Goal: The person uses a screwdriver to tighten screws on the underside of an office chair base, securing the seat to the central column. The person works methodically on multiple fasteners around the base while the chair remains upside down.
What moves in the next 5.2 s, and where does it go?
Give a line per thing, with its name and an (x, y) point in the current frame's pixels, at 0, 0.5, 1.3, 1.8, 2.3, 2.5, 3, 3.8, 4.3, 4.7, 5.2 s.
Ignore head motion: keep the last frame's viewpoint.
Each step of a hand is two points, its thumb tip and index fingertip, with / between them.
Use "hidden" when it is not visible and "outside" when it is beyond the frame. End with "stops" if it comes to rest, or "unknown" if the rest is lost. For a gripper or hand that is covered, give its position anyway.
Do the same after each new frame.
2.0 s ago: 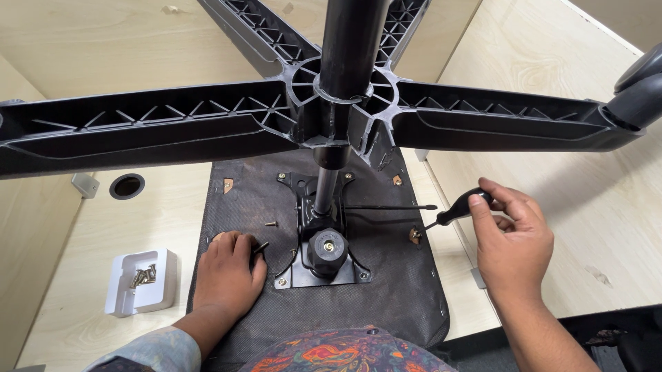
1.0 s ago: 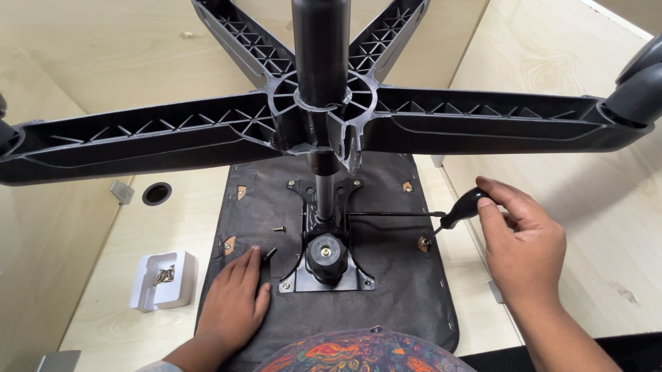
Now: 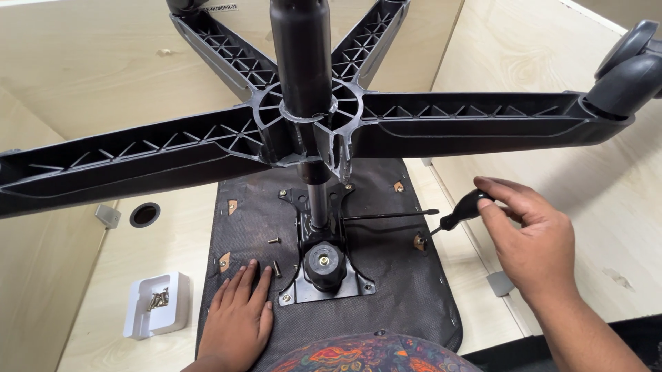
black-handled screwdriver: (460, 212) (451, 210) (451, 218) (458, 237) (463, 250) (463, 256) (416, 257) (307, 260) (340, 240) (305, 247) (176, 247)
metal screw: (422, 240) (423, 241) (424, 243) (417, 238) (417, 238) (417, 238) (406, 241) (289, 254) (287, 255) stops
left hand: (267, 305)/(267, 264) (269, 305)/(261, 263) (269, 304)/(261, 263) (270, 304)/(262, 263) (276, 306)/(263, 264) (280, 309)/(263, 267) (261, 289)/(259, 269) (282, 255)/(293, 255) (287, 273)/(292, 243) (312, 281)/(295, 225) (193, 252)/(157, 205)
right hand: (479, 200)/(477, 182) (467, 202)/(466, 182) (454, 216)/(464, 193) (480, 230)/(501, 219) (465, 198)/(469, 187) (417, 219)/(418, 208) (410, 249)/(407, 239) (309, 269)/(288, 252) (337, 257)/(316, 233) (293, 271)/(282, 236) (305, 305)/(297, 241)

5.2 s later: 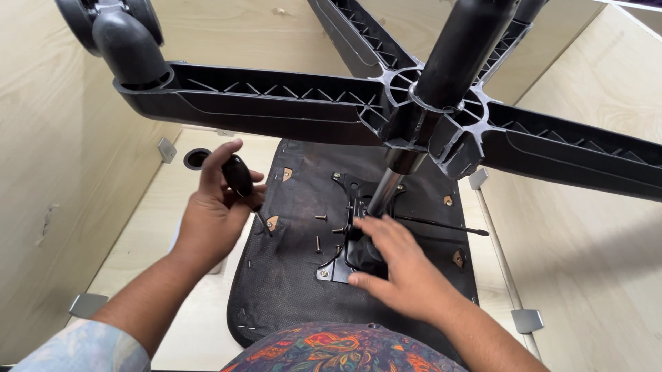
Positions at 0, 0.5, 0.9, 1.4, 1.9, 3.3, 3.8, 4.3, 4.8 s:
black-handled screwdriver: (244, 189) (246, 188) (256, 185) (257, 185) (254, 183) (258, 186) (265, 184) (265, 182) (257, 182)
left hand: (255, 199)/(241, 145) (256, 195)/(247, 159) (267, 187)/(265, 156) (272, 182)/(259, 156) (270, 180)/(243, 162) (253, 172)/(252, 154) (270, 176)/(263, 158) (281, 178)/(262, 161) (267, 177)/(252, 161)
right hand: (349, 280)/(355, 218) (354, 288)/(350, 227) stops

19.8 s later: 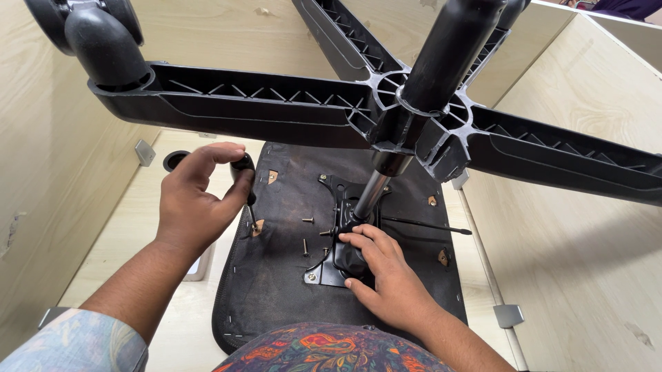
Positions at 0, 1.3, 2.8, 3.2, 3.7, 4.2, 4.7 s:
left hand: (253, 178)/(240, 159) (262, 180)/(248, 162) (249, 176)/(247, 157) (251, 175)/(240, 159) (263, 179)/(244, 164) (254, 175)/(254, 151) (250, 175)/(252, 161)

